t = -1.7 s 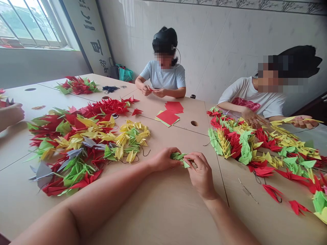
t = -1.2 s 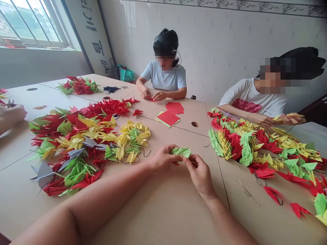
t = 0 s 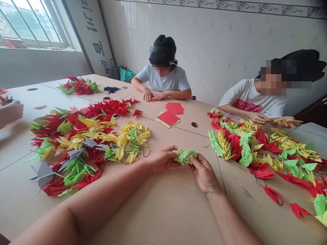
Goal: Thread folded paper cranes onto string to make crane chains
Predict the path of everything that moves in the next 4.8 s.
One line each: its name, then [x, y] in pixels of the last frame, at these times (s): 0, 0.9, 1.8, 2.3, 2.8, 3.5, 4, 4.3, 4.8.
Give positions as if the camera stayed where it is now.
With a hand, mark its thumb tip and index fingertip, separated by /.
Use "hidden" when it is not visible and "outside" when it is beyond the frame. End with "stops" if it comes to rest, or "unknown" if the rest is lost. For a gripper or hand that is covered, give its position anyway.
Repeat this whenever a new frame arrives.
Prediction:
left hand: [182, 154]/[180, 152] [187, 165]/[192, 157] [185, 160]/[184, 155] [182, 156]/[184, 151] [182, 156]/[183, 152] [183, 158]/[185, 154] [180, 152]/[180, 149] stops

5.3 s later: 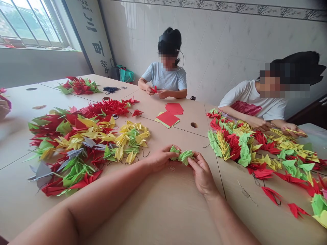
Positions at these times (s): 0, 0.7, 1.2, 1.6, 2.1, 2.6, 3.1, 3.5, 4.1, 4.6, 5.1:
string of green paper cranes: [181, 155] [181, 158] [181, 160] [180, 159] [181, 157] [181, 158] [181, 157] [183, 153] [184, 155] [184, 155] [190, 154]
left hand: [181, 154]/[180, 152] [177, 147]/[185, 146] [184, 158]/[185, 147] [185, 168]/[185, 148] [186, 166]/[181, 146] [189, 170]/[188, 158] [188, 163]/[186, 157] [187, 151]/[182, 144] [188, 153]/[188, 140] unknown
right hand: [188, 157]/[189, 153] [185, 159]/[185, 154] [184, 160]/[184, 156] [183, 160]/[184, 156] [182, 160]/[183, 156] [184, 161]/[186, 154] [184, 153]/[183, 149] [187, 148]/[188, 144] [188, 150]/[195, 139] [182, 146]/[191, 132] [187, 155]/[196, 138]

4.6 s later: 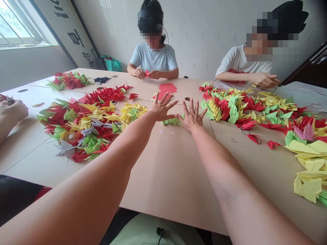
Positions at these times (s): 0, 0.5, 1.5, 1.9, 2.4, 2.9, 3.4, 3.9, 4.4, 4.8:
string of green paper cranes: [172, 121] [185, 120] [176, 125] [183, 133] [185, 137] [183, 139] [182, 142] [181, 139] [181, 139] [182, 142]
right hand: [177, 114]/[183, 101] [182, 121]/[189, 105] [193, 136]/[187, 137] [193, 145]/[189, 146] [191, 138]/[187, 137] [188, 139]/[189, 145] [190, 135]/[187, 137] [190, 136]/[187, 138] [191, 134]/[187, 138] [188, 139]/[185, 134]

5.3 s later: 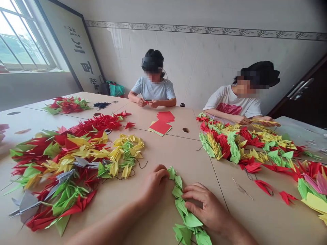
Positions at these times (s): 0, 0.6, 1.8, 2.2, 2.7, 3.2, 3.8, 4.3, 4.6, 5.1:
string of green paper cranes: [181, 204] [183, 208] [185, 186] [186, 187] [185, 186] [184, 186] [183, 183] [188, 181] stops
left hand: [163, 179]/[170, 181] [172, 176]/[171, 167] [181, 165]/[181, 164] [179, 166]/[179, 163] [175, 162]/[173, 160] [179, 167]/[176, 164] [176, 162]/[172, 160] [176, 163]/[175, 161] [174, 161]/[172, 157] [177, 164]/[175, 162]
right hand: [184, 204]/[181, 201] [177, 175]/[175, 169] [181, 171]/[182, 173] [182, 170]/[181, 168] [184, 171]/[181, 169] [183, 171]/[183, 168] [180, 175]/[181, 161] [187, 166]/[186, 169] [184, 170]/[183, 175] [183, 173]/[178, 165]

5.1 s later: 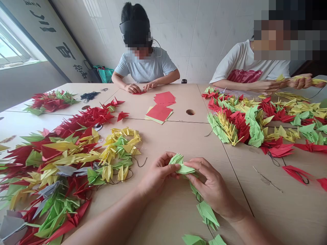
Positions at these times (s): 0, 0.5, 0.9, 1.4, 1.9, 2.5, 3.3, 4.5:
string of green paper cranes: [195, 188] [191, 186] [193, 185] [192, 187] [192, 188] [194, 189] [191, 183] [190, 183]
left hand: [181, 165]/[179, 160] [180, 162]/[182, 161] [179, 160]/[180, 160] [185, 167]/[187, 164] [181, 160]/[183, 162] [190, 174]/[190, 169] [183, 163]/[177, 150] [184, 164]/[181, 160]
right hand: [189, 174]/[182, 165] [189, 172]/[187, 173] [195, 166]/[193, 167] [190, 168]/[189, 158] [189, 173]/[186, 174] [189, 170]/[188, 169] [190, 169]/[188, 165] [191, 168]/[191, 162]

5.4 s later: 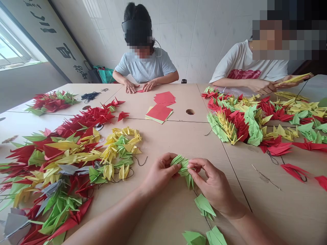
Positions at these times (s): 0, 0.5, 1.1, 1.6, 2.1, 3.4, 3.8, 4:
left hand: [183, 164]/[182, 164] [185, 165]/[181, 163] [179, 159]/[175, 157] [179, 161]/[177, 159] [186, 168]/[181, 161] [178, 158]/[173, 154] [179, 164]/[177, 157] [182, 167]/[180, 160]
right hand: [191, 169]/[189, 163] [192, 166]/[192, 156] [189, 169]/[187, 165] [188, 171]/[185, 169] [192, 167]/[190, 160] [189, 171]/[188, 167] [189, 170]/[184, 169] [190, 170]/[185, 168]

